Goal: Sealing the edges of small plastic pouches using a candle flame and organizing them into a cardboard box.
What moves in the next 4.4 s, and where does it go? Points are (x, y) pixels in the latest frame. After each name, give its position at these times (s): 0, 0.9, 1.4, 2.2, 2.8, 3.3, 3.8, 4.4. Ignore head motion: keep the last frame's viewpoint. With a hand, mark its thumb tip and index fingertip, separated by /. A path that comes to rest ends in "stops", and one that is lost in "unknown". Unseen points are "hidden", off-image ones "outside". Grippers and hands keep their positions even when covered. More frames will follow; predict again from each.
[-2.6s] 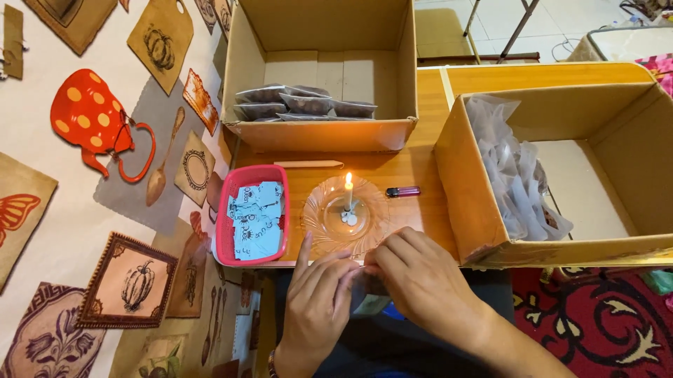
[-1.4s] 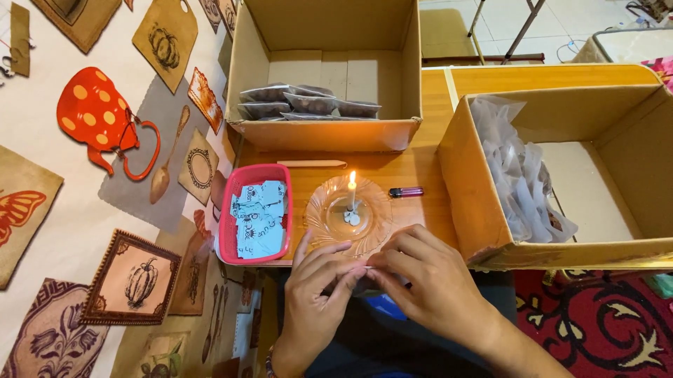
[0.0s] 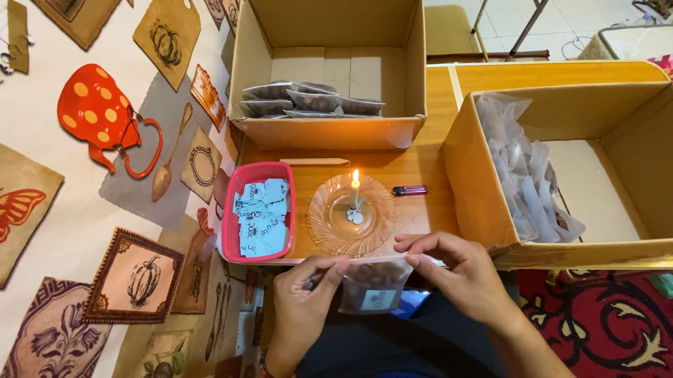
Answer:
small filled plastic pouch with blue label: (373, 285) (385, 253) (397, 246) (379, 235) (384, 214) (377, 208) (375, 210) (372, 215)
left hand: (345, 266)/(349, 260) (353, 225)/(358, 226) (359, 228)/(360, 231) (346, 225)/(349, 230) (353, 217)/(355, 226) (346, 211)/(347, 223) (343, 215)/(344, 227) (338, 223)/(341, 234)
right hand: (411, 260)/(409, 258) (409, 211)/(408, 215) (405, 203)/(405, 206) (394, 196)/(392, 201) (379, 180)/(379, 184) (373, 173)/(372, 180) (369, 175)/(367, 181) (365, 182)/(363, 187)

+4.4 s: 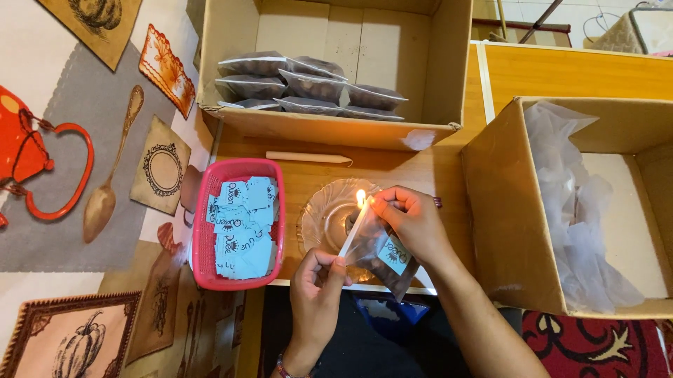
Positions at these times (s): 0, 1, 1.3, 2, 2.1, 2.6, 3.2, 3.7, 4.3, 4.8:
small filled plastic pouch with blue label: (382, 249) (392, 243) (389, 242) (385, 249) (385, 251) (389, 256) (398, 244) (392, 241) (385, 248) (395, 280)
left hand: (340, 259)/(343, 272) (352, 253)/(353, 265) (350, 251)/(350, 267) (343, 259)/(344, 276) (343, 261)/(344, 278) (348, 269)/(349, 284) (363, 245)/(360, 265) (355, 242)/(354, 261) (348, 252)/(347, 272) (357, 277)/(354, 298)
right hand: (374, 203)/(372, 209) (383, 197)/(383, 203) (380, 196)/(379, 202) (371, 202)/(371, 212) (372, 204)/(369, 212) (378, 211)/(375, 217) (387, 199)/(387, 211) (387, 198)/(378, 200) (375, 205)/(368, 205) (392, 229)/(389, 236)

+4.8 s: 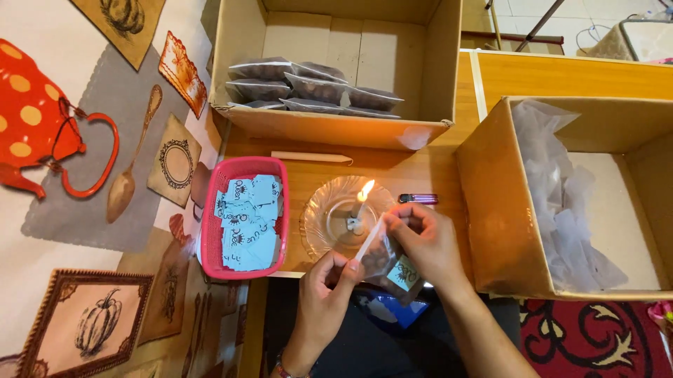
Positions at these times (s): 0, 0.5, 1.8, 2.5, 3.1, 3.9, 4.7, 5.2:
small filled plastic pouch with blue label: (392, 265) (390, 312) (391, 340) (388, 319) (384, 296) (388, 262) (389, 236) (388, 229)
left hand: (357, 261)/(354, 282) (376, 307)/(377, 301) (374, 326)/(374, 322) (368, 300)/(369, 298) (367, 277)/(367, 275) (362, 245)/(364, 248) (358, 229)/(357, 240) (359, 230)/(355, 241)
right hand: (389, 218)/(387, 225) (418, 289)/(415, 286) (414, 302)/(401, 287) (396, 283)/(390, 283) (394, 254)/(387, 259) (390, 219)/(383, 232) (389, 196)/(384, 201) (385, 192)/(380, 198)

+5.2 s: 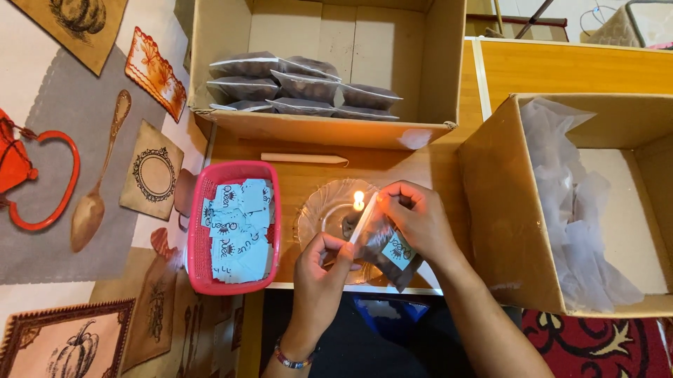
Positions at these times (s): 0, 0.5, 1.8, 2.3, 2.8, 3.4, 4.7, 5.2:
small filled plastic pouch with blue label: (387, 243) (383, 243) (390, 241) (384, 240) (381, 246) (382, 257) (385, 235) (380, 240)
left hand: (355, 245)/(351, 257) (347, 248)/(345, 259) (355, 243)/(355, 253) (348, 243)/(347, 253) (344, 250)/(343, 260) (344, 260)/(342, 273) (346, 242)/(348, 245) (342, 248)/(344, 252)
right hand: (383, 201)/(378, 208) (380, 203)/(372, 210) (387, 199)/(382, 208) (382, 199)/(373, 203) (375, 202)/(367, 204) (378, 218)/(372, 227) (381, 188)/(380, 195) (378, 195)/(374, 200)

